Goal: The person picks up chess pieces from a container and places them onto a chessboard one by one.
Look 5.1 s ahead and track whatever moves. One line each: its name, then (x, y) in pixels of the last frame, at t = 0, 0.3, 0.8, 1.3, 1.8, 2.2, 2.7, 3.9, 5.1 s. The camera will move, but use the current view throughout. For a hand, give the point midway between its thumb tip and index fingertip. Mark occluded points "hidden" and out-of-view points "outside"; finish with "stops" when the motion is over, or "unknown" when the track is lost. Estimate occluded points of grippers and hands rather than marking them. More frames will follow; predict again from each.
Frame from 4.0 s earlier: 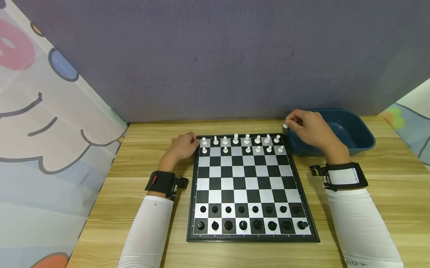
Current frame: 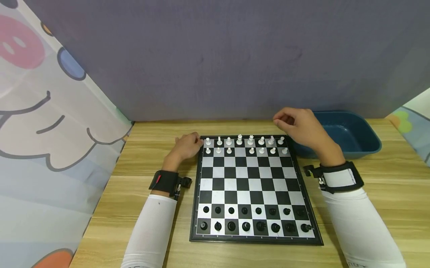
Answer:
white chess pawn: hidden hidden hidden hidden hidden hidden hidden (264, 135) (247, 145)
right hand: (276, 121) (301, 117) (303, 129) (301, 141) (306, 145) (304, 143) (304, 138) (267, 134) (248, 143)

